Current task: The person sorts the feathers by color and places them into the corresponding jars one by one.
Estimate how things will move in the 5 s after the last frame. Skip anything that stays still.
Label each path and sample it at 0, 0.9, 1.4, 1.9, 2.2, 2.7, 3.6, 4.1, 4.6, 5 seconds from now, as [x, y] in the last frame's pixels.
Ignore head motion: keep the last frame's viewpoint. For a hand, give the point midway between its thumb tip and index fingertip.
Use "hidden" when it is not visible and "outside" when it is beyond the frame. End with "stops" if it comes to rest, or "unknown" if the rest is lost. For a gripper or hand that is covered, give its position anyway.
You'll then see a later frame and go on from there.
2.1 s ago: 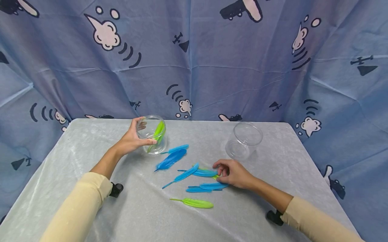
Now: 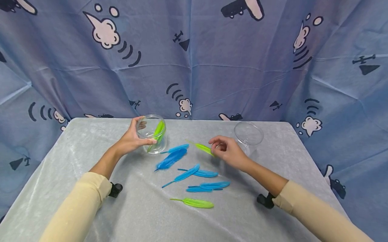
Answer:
green feather: [204, 149] [183, 128] [170, 125] [160, 126] [156, 128] [155, 132] stops
right hand: [216, 148] [197, 126] [184, 122] [175, 122] [171, 122] [166, 121] [192, 143] [202, 171] [211, 185] [211, 196]

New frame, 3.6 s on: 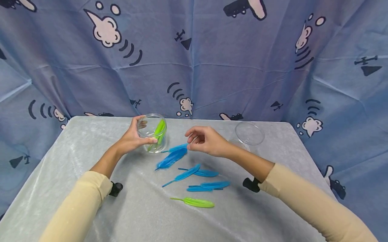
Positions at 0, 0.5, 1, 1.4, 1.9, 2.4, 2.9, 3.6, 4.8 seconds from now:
green feather: [196, 202] [196, 202] [196, 202] [196, 202] [196, 202] [195, 201] [192, 196] [194, 186] [187, 146]
right hand: [193, 143] [203, 171] [211, 184] [212, 196] [212, 202] [212, 199] [212, 194] [212, 182] [205, 142]

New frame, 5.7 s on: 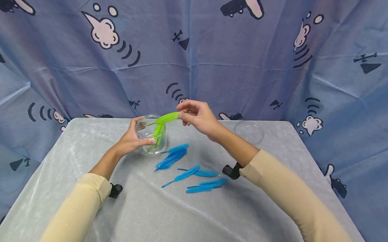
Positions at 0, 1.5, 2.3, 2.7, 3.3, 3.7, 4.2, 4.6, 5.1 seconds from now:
green feather: [166, 118] [158, 131] hidden hidden hidden hidden hidden hidden hidden
left hand: [156, 127] [156, 128] [156, 128] [156, 128] [156, 128] [156, 128] [153, 122] [173, 117] [187, 140]
right hand: [184, 113] [180, 116] [246, 110] [255, 119] [252, 130] [250, 134] stops

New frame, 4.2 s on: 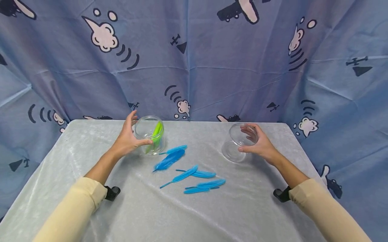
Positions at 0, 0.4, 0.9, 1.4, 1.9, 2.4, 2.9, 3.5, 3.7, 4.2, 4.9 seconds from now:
light blue feather: [175, 149] [175, 149] [175, 149] [175, 149] [175, 148] [174, 147] [174, 147] [179, 143] [184, 141] [201, 136] [225, 132]
left hand: [152, 124] [171, 119] [185, 141] [182, 150] [177, 150] [176, 152] [175, 151] [179, 146] [183, 143] [199, 141] [221, 130]

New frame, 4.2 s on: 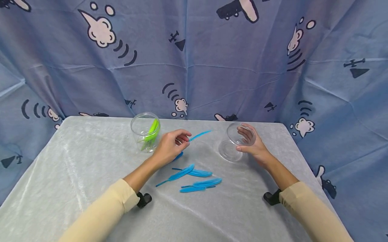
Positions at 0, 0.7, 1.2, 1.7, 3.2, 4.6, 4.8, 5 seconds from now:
light blue feather: [199, 135] [223, 131] [234, 132] [240, 135] [230, 146] stops
dark blue feather: [178, 157] [178, 157] [178, 157] [178, 157] [178, 157] [166, 155] stops
left hand: [197, 140] [219, 129] [232, 125] [239, 128] [187, 144] [166, 161] stops

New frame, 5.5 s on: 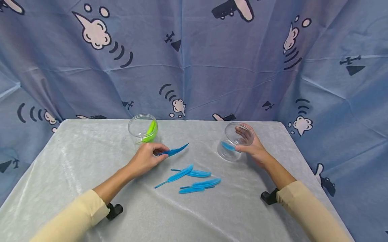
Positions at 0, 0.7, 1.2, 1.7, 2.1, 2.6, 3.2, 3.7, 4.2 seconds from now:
dark blue feather: [175, 151] [195, 142] [211, 134] [226, 131] [232, 134] [238, 137] [228, 147] stops
left hand: [176, 154] [196, 144] [212, 135] [228, 131] [235, 133] [242, 134] [243, 135] [226, 143] [196, 158]

